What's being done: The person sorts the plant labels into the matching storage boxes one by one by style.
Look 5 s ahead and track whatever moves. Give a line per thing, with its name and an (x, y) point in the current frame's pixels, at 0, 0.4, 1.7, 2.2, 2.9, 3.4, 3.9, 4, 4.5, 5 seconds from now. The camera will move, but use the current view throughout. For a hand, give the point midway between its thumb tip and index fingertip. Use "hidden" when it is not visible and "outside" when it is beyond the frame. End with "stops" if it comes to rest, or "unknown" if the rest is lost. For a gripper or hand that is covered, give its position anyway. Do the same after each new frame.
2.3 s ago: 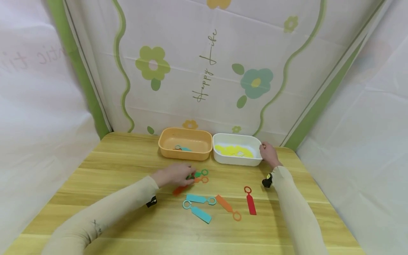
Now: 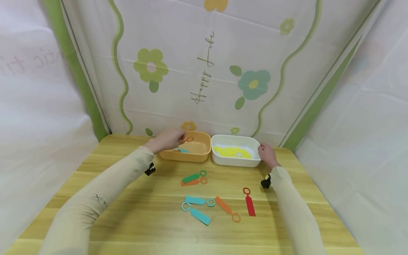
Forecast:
orange plant label: (185, 141) (182, 138) (178, 149) stops
left hand: (183, 143) (180, 138) (176, 137) (178, 137) (188, 153) (194, 175) (193, 181) (192, 181) (191, 181) (188, 181)

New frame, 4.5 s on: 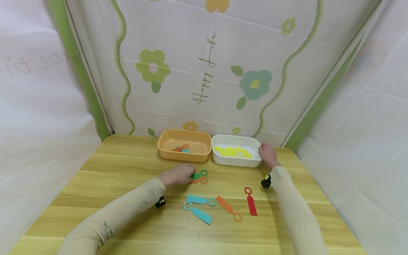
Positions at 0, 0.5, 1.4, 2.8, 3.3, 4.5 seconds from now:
green plant label: (196, 176) (197, 178) (200, 172) (195, 142) (194, 145) (193, 150)
left hand: (192, 181) (190, 181) (193, 171) (189, 144) (188, 144) (192, 146)

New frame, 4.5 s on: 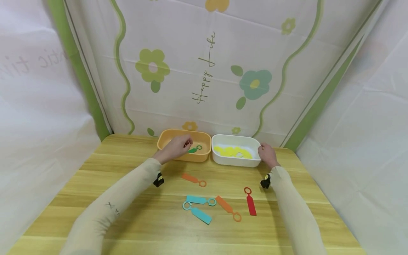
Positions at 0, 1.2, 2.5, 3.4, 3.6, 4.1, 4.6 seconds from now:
orange plant label: (194, 180) (194, 180) (195, 179) (194, 177) (195, 175) (196, 164) (195, 151)
left hand: (191, 146) (191, 177) (188, 181) (188, 178) (189, 176) (191, 164) (190, 152)

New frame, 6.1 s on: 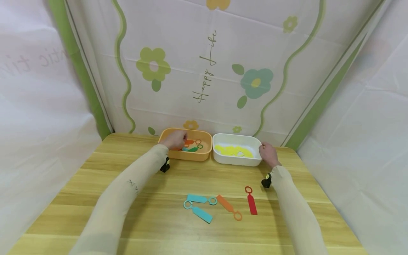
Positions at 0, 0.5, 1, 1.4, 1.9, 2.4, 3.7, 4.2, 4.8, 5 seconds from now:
left hand: (183, 142) (181, 138) (182, 135) (185, 137) (187, 142) (191, 152) (200, 196) (198, 201) stops

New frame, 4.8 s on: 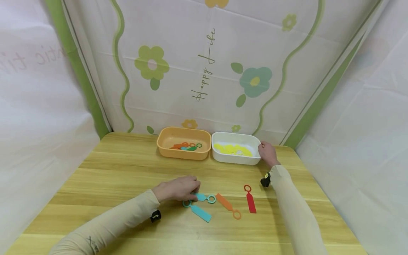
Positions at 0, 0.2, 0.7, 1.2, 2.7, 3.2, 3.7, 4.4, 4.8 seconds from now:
light blue plant label: (201, 197) (201, 197) (201, 191) (200, 181) (194, 143) (195, 142) (191, 138) (192, 144) (192, 144)
left hand: (196, 199) (197, 198) (196, 192) (195, 180) (189, 142) (189, 142) (185, 138) (188, 135) (189, 134)

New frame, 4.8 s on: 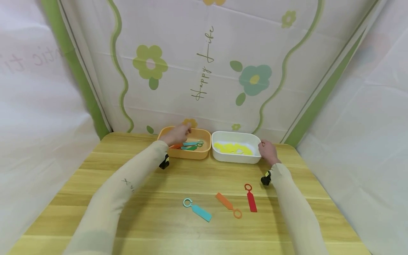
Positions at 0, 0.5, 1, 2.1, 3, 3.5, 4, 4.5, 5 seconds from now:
light blue plant label: (198, 210) (198, 210) (198, 210) (198, 210) (204, 212) (204, 212) (202, 212) (205, 198) (197, 181)
left hand: (189, 134) (196, 136) (206, 146) (211, 208) (206, 219) (207, 218) (206, 214) (207, 199) (204, 179)

